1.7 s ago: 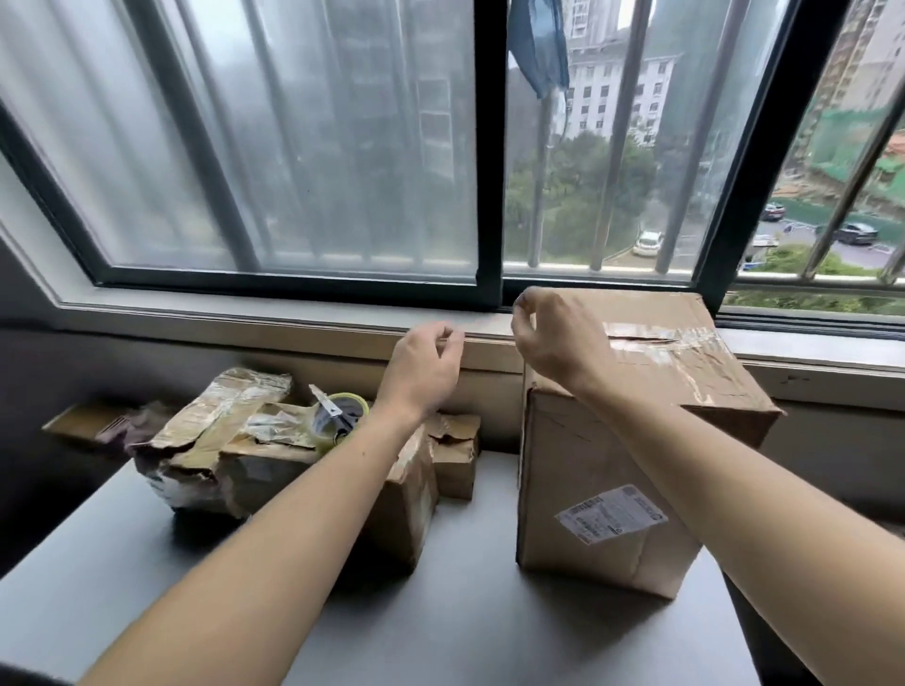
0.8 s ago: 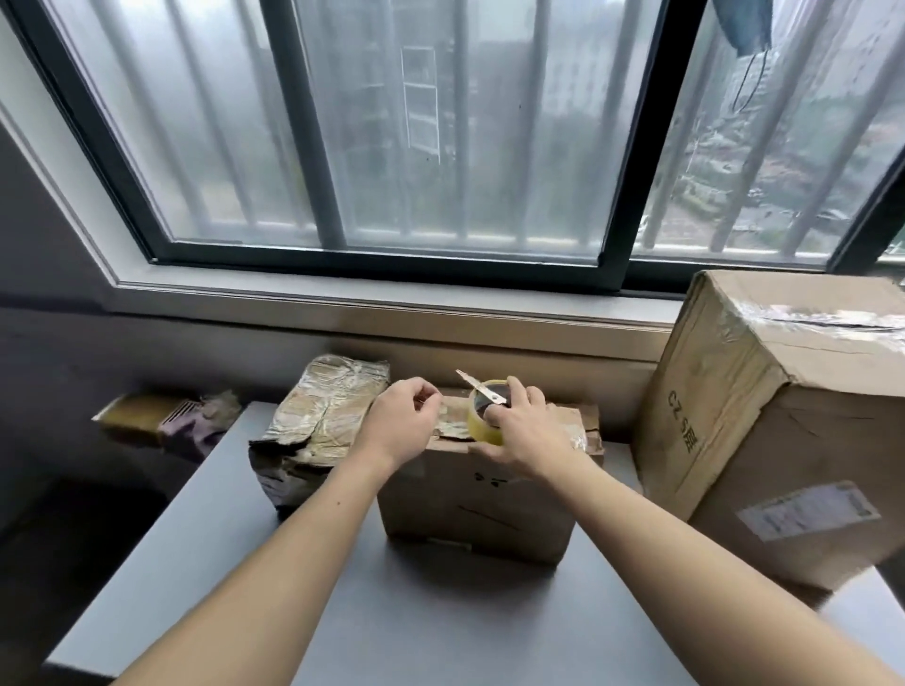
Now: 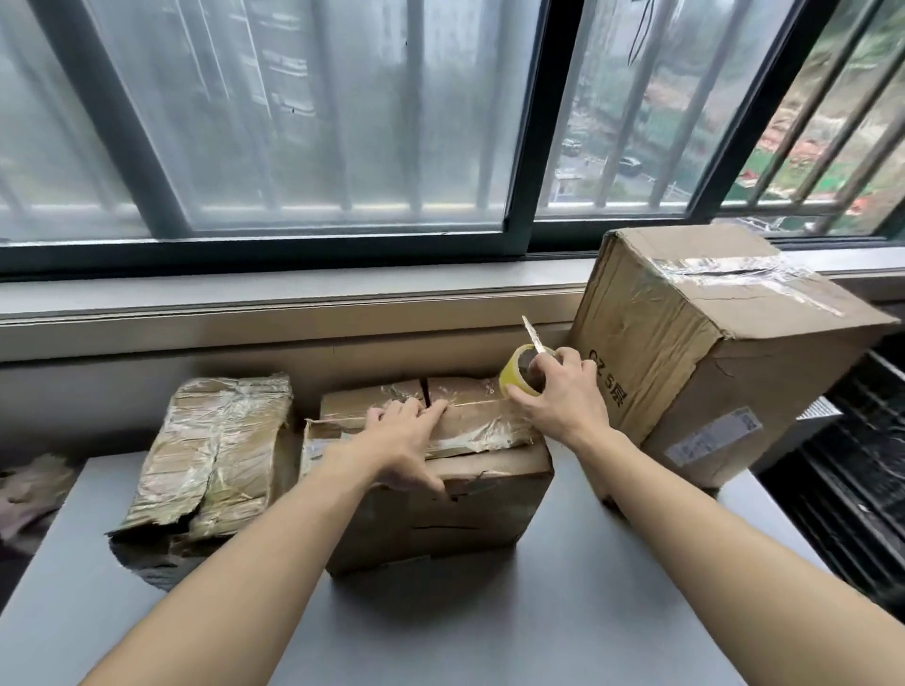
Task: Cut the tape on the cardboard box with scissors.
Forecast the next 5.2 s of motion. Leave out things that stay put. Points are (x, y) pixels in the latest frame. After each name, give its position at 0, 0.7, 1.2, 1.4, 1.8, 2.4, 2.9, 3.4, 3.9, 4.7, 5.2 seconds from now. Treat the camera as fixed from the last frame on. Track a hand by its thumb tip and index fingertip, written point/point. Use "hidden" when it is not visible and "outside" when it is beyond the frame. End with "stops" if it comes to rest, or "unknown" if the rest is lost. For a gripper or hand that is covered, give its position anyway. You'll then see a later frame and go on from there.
medium cardboard box: (431, 488) (425, 495) (433, 496) (443, 511) (452, 558) (456, 566) (466, 570) (465, 578) (474, 604) (521, 604) (513, 594)
black-handled scissors: (540, 348) (584, 472) (591, 510) (600, 493) (614, 569) (614, 569) (614, 569) (614, 569) (614, 569) (617, 535) (602, 518)
yellowish tape roll: (526, 373) (573, 495) (585, 532) (600, 555) stops
crumpled strip of used tape: (467, 438) (572, 438) (599, 457) (600, 480) (536, 569) (439, 590) (479, 559) (476, 531) (404, 582) (411, 567) (403, 567)
left hand: (449, 489)/(445, 396) (465, 484)/(450, 394) (475, 502)/(467, 406) (480, 514)/(476, 416) (477, 572)/(476, 460) (397, 568)/(386, 488) (424, 540)/(409, 481) (400, 507)/(403, 486) (521, 538)/(518, 478) (620, 506)/(605, 499) (560, 532)/(560, 490)
right hand: (509, 385)/(531, 377) (554, 502)/(573, 490) (562, 553)/(576, 522) (576, 507)/(576, 517) (566, 450)/(557, 453) (497, 528)/(491, 480) (511, 492)/(520, 494) (537, 486)/(540, 475) (554, 499)/(570, 518) (629, 535)/(621, 528) (612, 537)/(601, 528)

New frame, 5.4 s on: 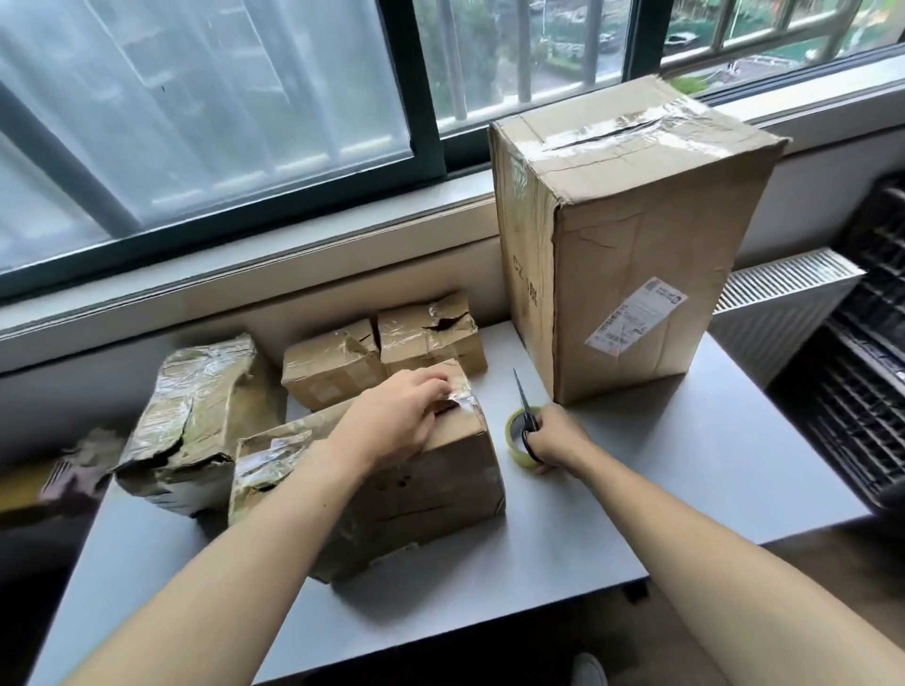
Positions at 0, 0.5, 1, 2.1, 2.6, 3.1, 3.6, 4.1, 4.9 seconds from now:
medium cardboard box: (389, 478) (366, 478) (361, 482) (358, 491) (358, 490) (351, 483) (344, 483) (341, 493) (340, 501)
black-handled scissors: (526, 412) (483, 371) (444, 402) (452, 422) (454, 422) (465, 350) (474, 356) (460, 380) (449, 400)
left hand: (428, 410)/(446, 391) (420, 377)/(413, 385) (406, 363)/(409, 368) (415, 385)/(415, 389) (379, 367)/(385, 374) (415, 366)/(415, 363) (390, 374)/(392, 388) (393, 393)/(396, 395) (391, 392)/(398, 397)
right hand: (533, 435)/(529, 437) (471, 376)/(475, 396) (445, 393)/(443, 426) (430, 429)/(446, 449) (435, 435)/(449, 450) (451, 380)/(488, 366) (508, 365)/(491, 328) (491, 382)/(473, 357) (489, 375)/(474, 375)

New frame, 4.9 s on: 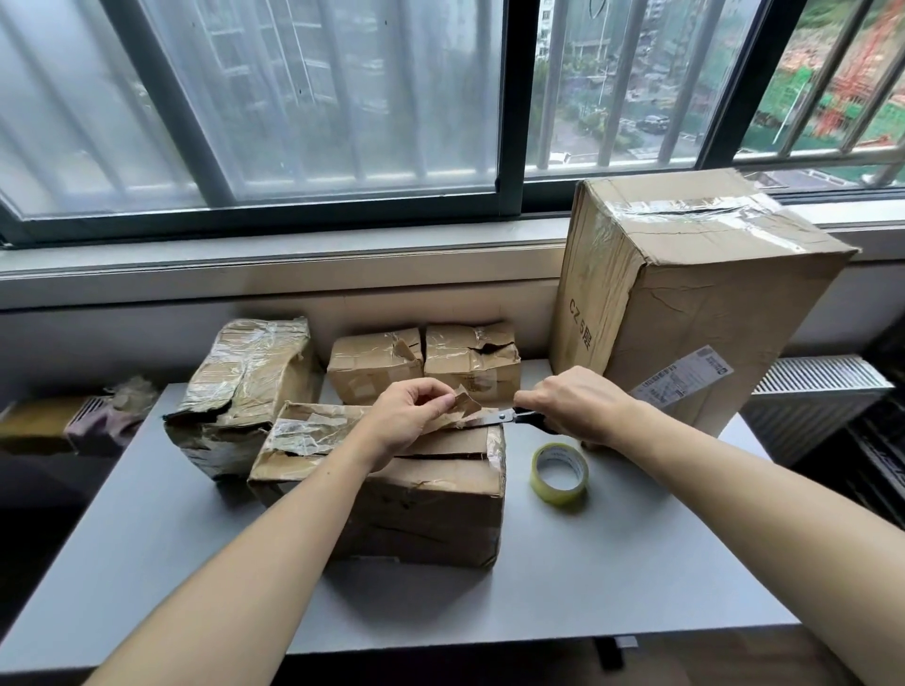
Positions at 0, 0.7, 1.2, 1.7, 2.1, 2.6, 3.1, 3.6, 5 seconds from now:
medium cardboard box: (392, 488) (388, 491) (391, 487) (388, 492) (388, 492) (384, 491) (381, 486) (375, 472) (382, 471)
black-handled scissors: (506, 416) (482, 424) (459, 415) (429, 418) (427, 422) (421, 403) (390, 401) (368, 398) (342, 398)
crumpled strip of used tape: (346, 431) (337, 429) (417, 395) (380, 388) (364, 385) (375, 380) (347, 362) (307, 381) (266, 412)
left hand: (452, 397)/(458, 403) (450, 409)/(446, 414) (408, 401)/(407, 416) (376, 374)/(377, 385) (355, 366)/(363, 376) (334, 410)/(333, 414) (300, 377)/(310, 396) (317, 416)/(299, 415) (248, 381)/(267, 403)
right hand: (544, 401)/(529, 398) (504, 408)/(504, 404) (497, 394)/(479, 385) (460, 398)/(438, 388) (465, 395)/(444, 394) (439, 391)/(429, 383) (416, 408)/(404, 380) (386, 397)/(382, 375) (357, 411)/(356, 378)

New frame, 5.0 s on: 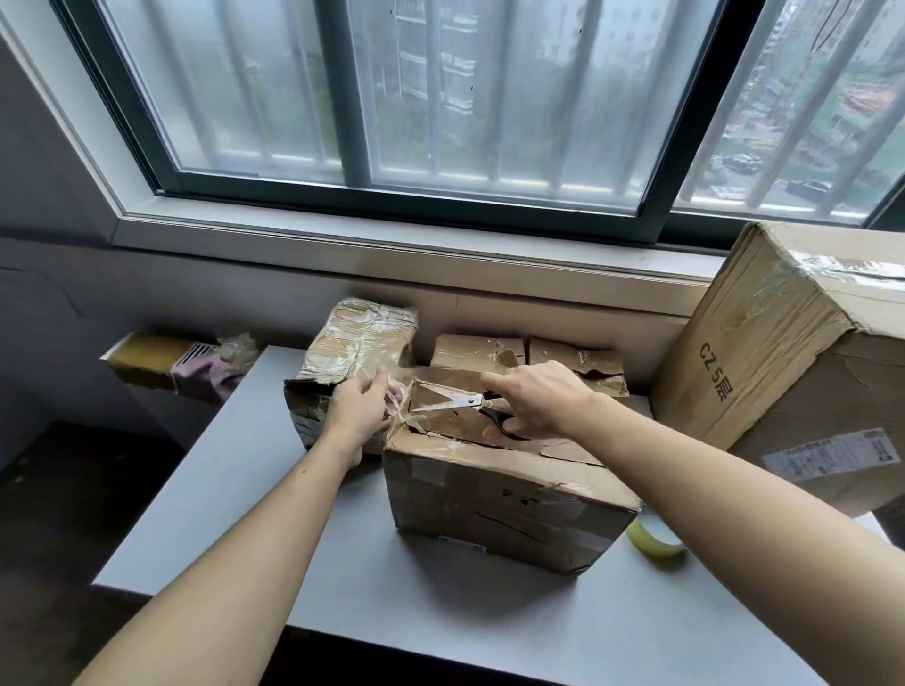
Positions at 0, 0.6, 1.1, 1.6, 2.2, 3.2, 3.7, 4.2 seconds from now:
medium cardboard box: (502, 484) (502, 484) (502, 484) (502, 484) (502, 484) (497, 479) (524, 452) (540, 444)
black-handled scissors: (474, 402) (469, 412) (468, 399) (470, 394) (472, 394) (466, 405) (507, 411) (487, 432)
crumpled strip of used tape: (394, 399) (387, 405) (393, 413) (397, 399) (401, 383) (401, 380) (396, 459) (416, 470)
left hand: (384, 365)/(397, 390) (382, 378)/(382, 395) (379, 412)/(372, 392) (412, 416)/(414, 404) (376, 386)/(386, 400) (399, 409)/(397, 388) (445, 429)/(415, 424) (436, 443)/(437, 433)
right hand: (488, 419)/(490, 384) (481, 436)/(492, 401) (472, 424)/(496, 399) (478, 414)/(498, 397) (484, 410)/(498, 395) (450, 443)/(475, 413) (524, 434)/(523, 404) (468, 438)/(472, 446)

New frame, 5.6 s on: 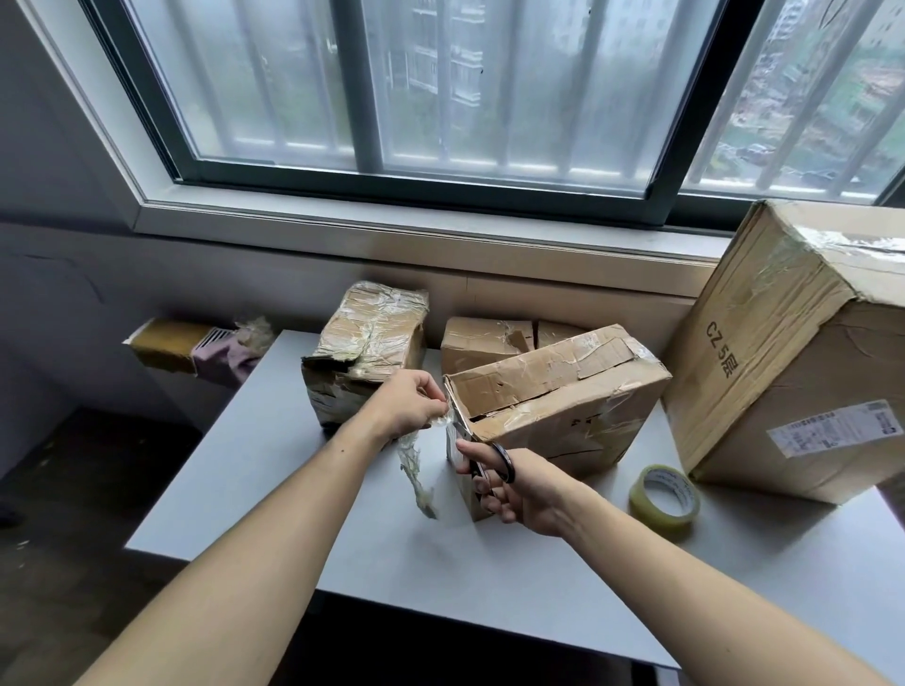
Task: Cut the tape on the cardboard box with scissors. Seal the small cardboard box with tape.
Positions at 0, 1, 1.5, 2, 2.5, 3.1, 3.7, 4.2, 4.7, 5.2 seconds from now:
medium cardboard box: (549, 417) (549, 417) (549, 417) (549, 417) (549, 417) (549, 417) (549, 417) (559, 420) (545, 424) (533, 449)
black-handled scissors: (472, 441) (472, 436) (440, 456) (402, 451) (387, 455) (461, 379) (700, 449) (692, 470) (692, 456) (685, 503)
crumpled strip of used tape: (414, 467) (410, 469) (386, 413) (375, 410) (384, 425) (407, 521) stops
left hand: (443, 408)/(440, 407) (439, 398)/(436, 398) (381, 394)/(379, 378) (350, 394)/(353, 401) (346, 397)/(358, 401) (427, 336)/(429, 358) (635, 370)/(627, 387) (611, 376)/(606, 380) (597, 420)/(567, 409) (558, 456)/(558, 397)
right hand: (454, 446)/(463, 470) (442, 432)/(455, 458) (413, 458)/(426, 477) (382, 454)/(396, 477) (385, 470)/(382, 477) (471, 413)/(468, 386) (684, 483)/(681, 465) (685, 499)/(677, 486) (680, 458)/(673, 461) (588, 384)/(589, 372)

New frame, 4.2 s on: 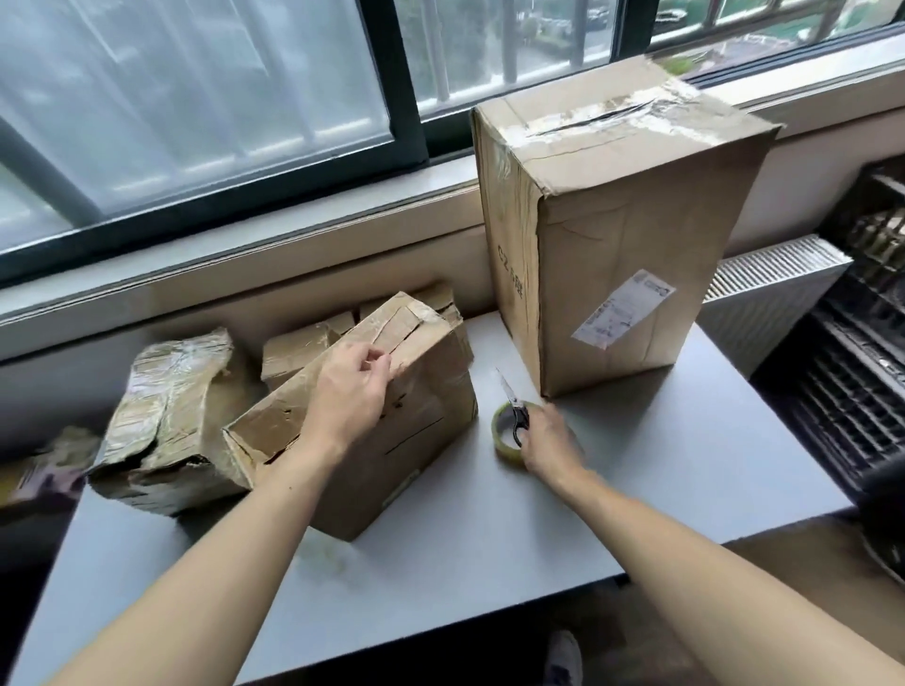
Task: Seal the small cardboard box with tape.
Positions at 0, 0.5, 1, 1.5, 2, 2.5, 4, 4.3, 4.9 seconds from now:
medium cardboard box: (375, 417) (371, 423) (361, 457) (363, 461) (353, 443) (357, 446) stops
black-handled scissors: (516, 406) (504, 397) (497, 454) stops
left hand: (385, 361)/(386, 365) (393, 409)/(368, 408) (354, 471)/(347, 403) (316, 479)/(328, 416) (308, 444)/(297, 385) (307, 432)/(315, 397) (316, 443)/(290, 399) (324, 466)/(311, 378) (322, 448)/(339, 358)
right hand: (524, 433)/(519, 421) (503, 399)/(504, 402) (370, 377)/(378, 359) (372, 434)/(315, 383) (362, 368)/(351, 362) (366, 386)/(355, 375) (349, 438)/(350, 372) (349, 438)/(351, 375) (374, 459)/(349, 371)

